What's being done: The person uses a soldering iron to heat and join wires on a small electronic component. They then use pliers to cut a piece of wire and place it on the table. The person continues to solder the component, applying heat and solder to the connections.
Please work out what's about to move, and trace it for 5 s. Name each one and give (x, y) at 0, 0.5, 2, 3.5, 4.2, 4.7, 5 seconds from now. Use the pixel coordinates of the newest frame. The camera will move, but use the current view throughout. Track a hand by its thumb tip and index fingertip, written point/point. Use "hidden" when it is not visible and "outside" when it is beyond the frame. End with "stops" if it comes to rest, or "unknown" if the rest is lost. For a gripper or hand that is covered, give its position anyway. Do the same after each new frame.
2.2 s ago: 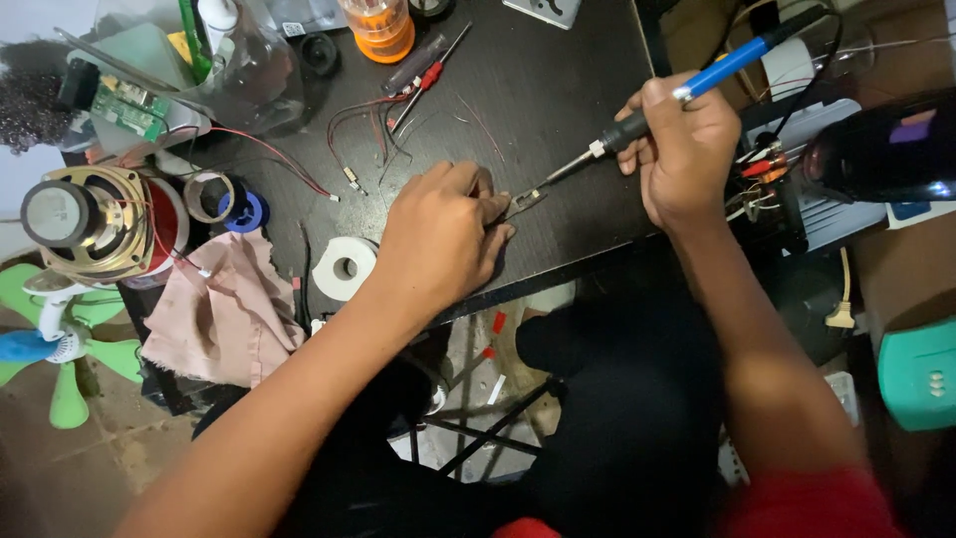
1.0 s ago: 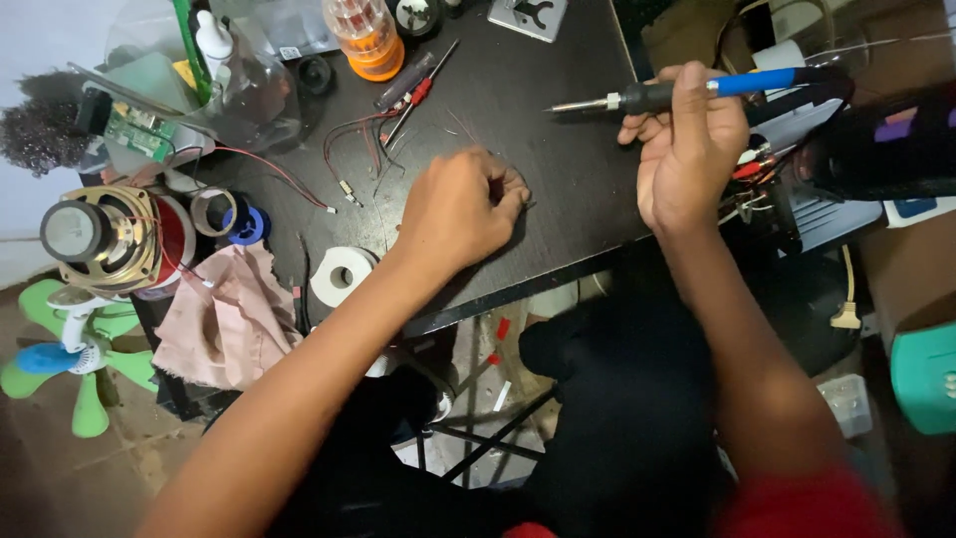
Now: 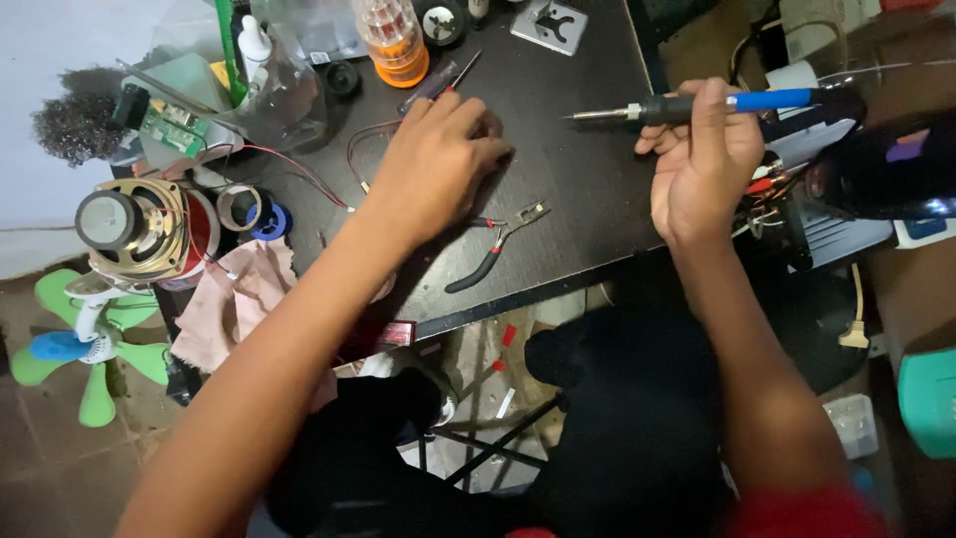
blue and black soldering iron: (696, 106) (702, 105) (735, 116) (759, 176) (729, 153) stops
small black-handled pliers: (506, 227) (506, 227) (525, 244) hidden (524, 169) stops
short thin red wire: hidden hidden hidden hidden (464, 195) (493, 182) (458, 205)
left hand: (497, 154)/(506, 151) (498, 140)/(486, 145) (489, 269)/(493, 221) (587, 171)/(543, 109) (471, 211)/(458, 200) (491, 220)/(491, 214) (478, 211)/(482, 201)
right hand: (713, 89)/(686, 92) (718, 87)/(688, 90) (761, 95)/(718, 100) (791, 157)/(743, 156) (755, 134)/(711, 136) (744, 136)/(703, 137) (745, 135)/(705, 136)

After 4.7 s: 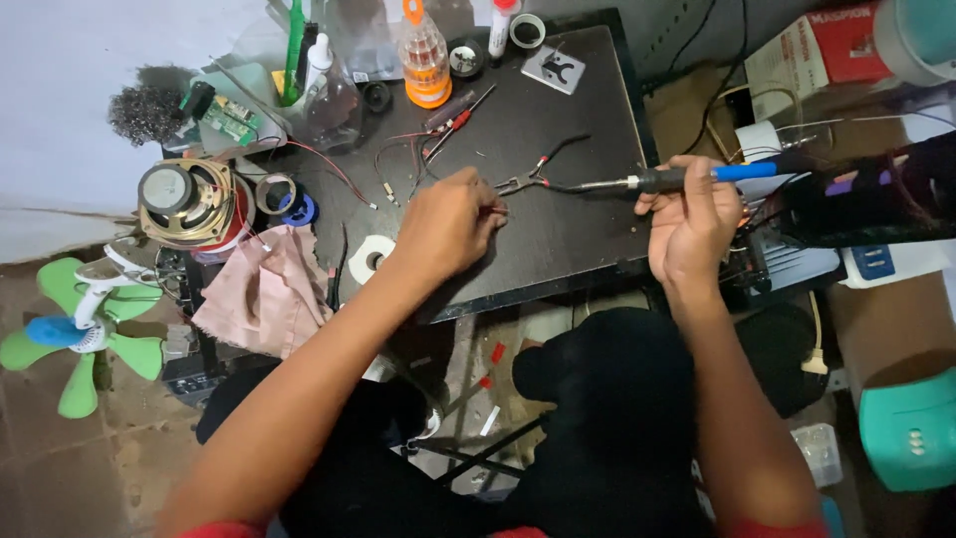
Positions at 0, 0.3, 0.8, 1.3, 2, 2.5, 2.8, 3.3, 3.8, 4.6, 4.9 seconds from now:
blue and black soldering iron: (686, 178) (690, 176) (724, 157) (678, 157) (714, 148) (660, 134) (656, 134) (678, 130) (664, 126) (573, 182) (493, 233)
short thin red wire: (500, 187) (479, 185) (325, 310) (275, 306) (380, 228) (476, 200) (472, 202) (472, 198) (502, 217) hidden hidden
left hand: (495, 221)/(495, 216) (491, 195)/(496, 185) (358, 322)/(364, 296) (287, 326)/(303, 308) (381, 226)/(388, 222) (473, 209)/(481, 203) (480, 210)/(477, 198) (480, 204)/(477, 194) (522, 216)/(517, 205) (507, 254)/(520, 211) (487, 240)/(514, 210)
right hand: (706, 161)/(675, 163) (707, 160)/(676, 161) (762, 129)/(709, 140) (717, 135)/(663, 141) (758, 127)/(699, 128) (660, 122)/(654, 117) (659, 121)/(649, 115) (692, 121)/(677, 113) (684, 117)/(662, 115) (588, 196)/(593, 176) (523, 244)/(518, 221)

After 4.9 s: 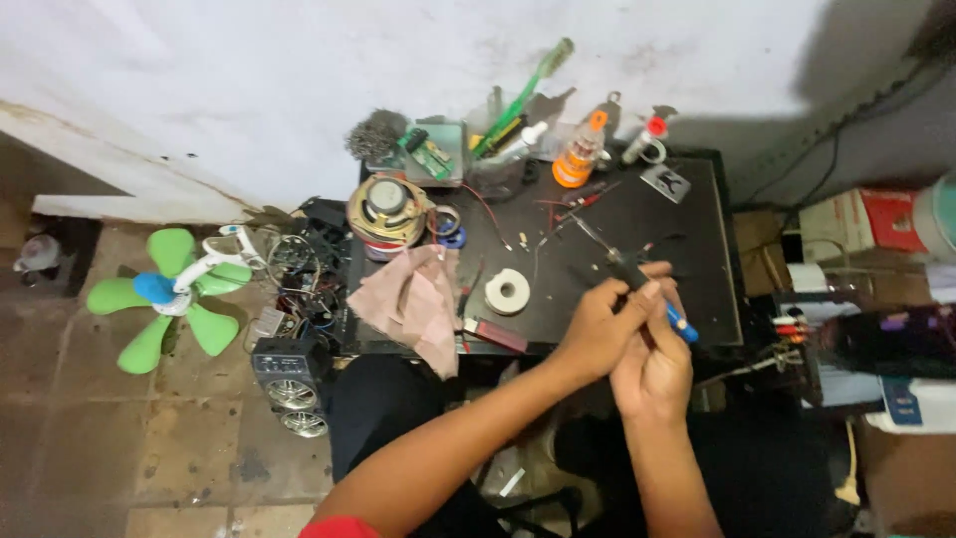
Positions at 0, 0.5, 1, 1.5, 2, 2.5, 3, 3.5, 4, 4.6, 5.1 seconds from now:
green toothbrush: (521, 102) (521, 102) (521, 102) (521, 102) (490, 120) (465, 118) (461, 55) stops
white glue tube: (521, 145) (521, 145) (521, 145) (512, 141) (501, 136) (490, 132) (457, 115) (457, 115) (457, 115) (467, 121) (456, 119)
left hand: (653, 287)/(667, 272) (640, 266)/(661, 278) (652, 284)/(670, 303) (655, 283)/(674, 302) (658, 284)/(676, 306) (656, 285)/(675, 305) (658, 284)/(675, 309) (661, 286)/(677, 309) (658, 284)/(681, 307) (662, 286)/(686, 309) (653, 272)/(673, 289)
right hand: (660, 301)/(657, 282) (634, 371)/(631, 392) (545, 142)/(547, 152) (515, 150)/(521, 160) (558, 120)/(547, 123) (520, 111)/(524, 103) (505, 150)/(537, 155) (502, 148)/(500, 129) (493, 154)/(492, 147) (487, 141)/(491, 115) (492, 124)/(510, 117)

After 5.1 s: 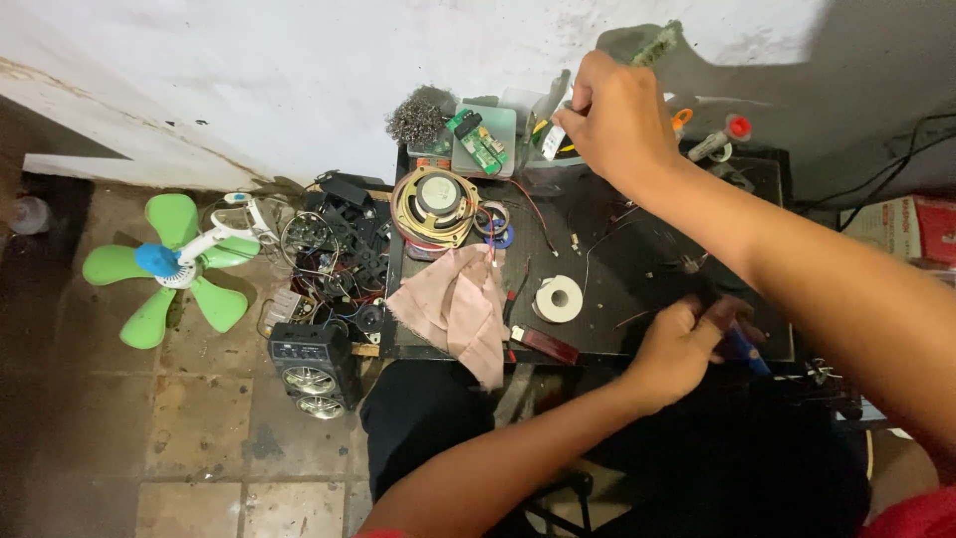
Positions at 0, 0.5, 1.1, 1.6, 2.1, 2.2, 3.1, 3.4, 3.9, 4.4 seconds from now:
white glue tube: (559, 129) (556, 95) stops
black tweezers: (527, 138) (527, 138) (527, 138) (527, 138) (527, 138) (527, 138) (532, 136) (531, 136) (532, 120) (566, 93)
left hand: (734, 298)/(750, 315) (717, 289)/(733, 308) (722, 292)/(741, 315) (722, 300)/(738, 320) (727, 300)/(743, 318) (726, 299)/(743, 318) (726, 300)/(744, 324) (731, 303)/(745, 326) (728, 301)/(745, 326) (728, 311)/(746, 326)
right hand: (560, 115)/(587, 110) (549, 139)/(570, 154) (586, 133)/(556, 139) (591, 123)/(586, 133) (610, 139)/(605, 153) (604, 145)/(573, 166) (528, 139)/(573, 165) (537, 120)/(554, 141) (535, 96)/(551, 114) (591, 45)/(594, 67)

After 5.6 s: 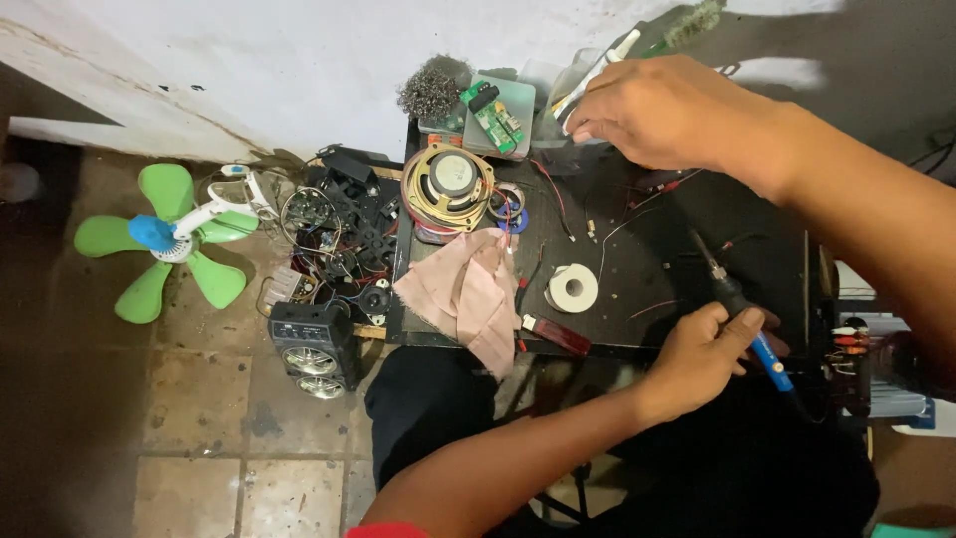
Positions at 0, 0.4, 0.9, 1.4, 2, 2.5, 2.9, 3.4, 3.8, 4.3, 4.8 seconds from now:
right hand: (594, 127)/(581, 135) (589, 135)/(605, 132) (593, 141)/(617, 136) (593, 136)/(622, 134) (598, 122)/(610, 125) (602, 104)/(576, 115) (603, 91)/(588, 104) (599, 89)/(599, 99) (589, 121)/(580, 126) (592, 126)/(584, 136) (601, 133)/(587, 141)

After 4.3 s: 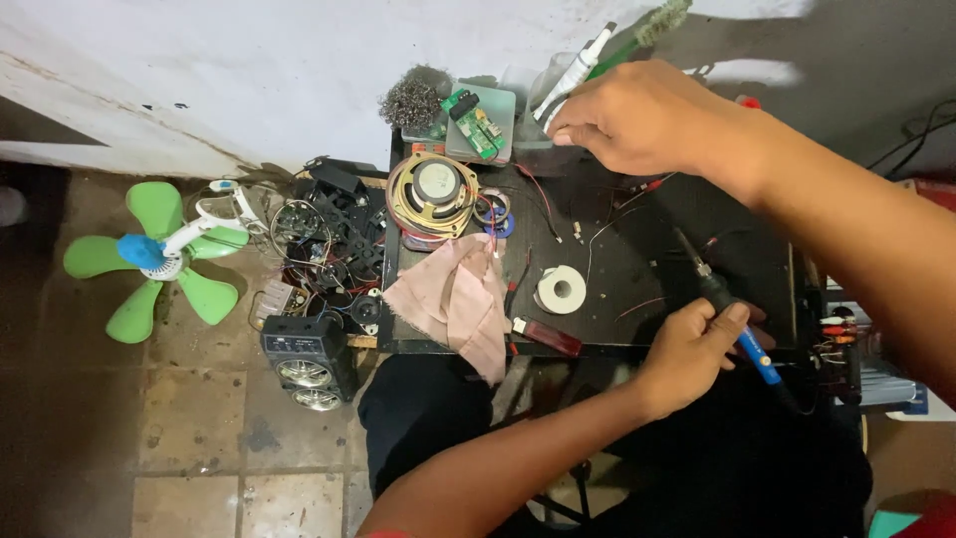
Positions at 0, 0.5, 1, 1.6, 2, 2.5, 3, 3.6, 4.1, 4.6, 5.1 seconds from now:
black tweezers: (556, 108) (558, 104) (557, 105) (561, 120) (563, 128) (570, 125) (565, 105) (564, 102) (563, 104) (571, 126) (566, 130)
right hand: (569, 130)/(563, 140) (578, 136)/(565, 145) (561, 134)/(553, 136) (564, 121)/(555, 125) (571, 106)/(564, 116) (580, 100)/(576, 106) (586, 127)/(578, 132) (587, 133)/(573, 142) (575, 138)/(573, 146) (577, 106)/(595, 119) (576, 115)/(571, 115)

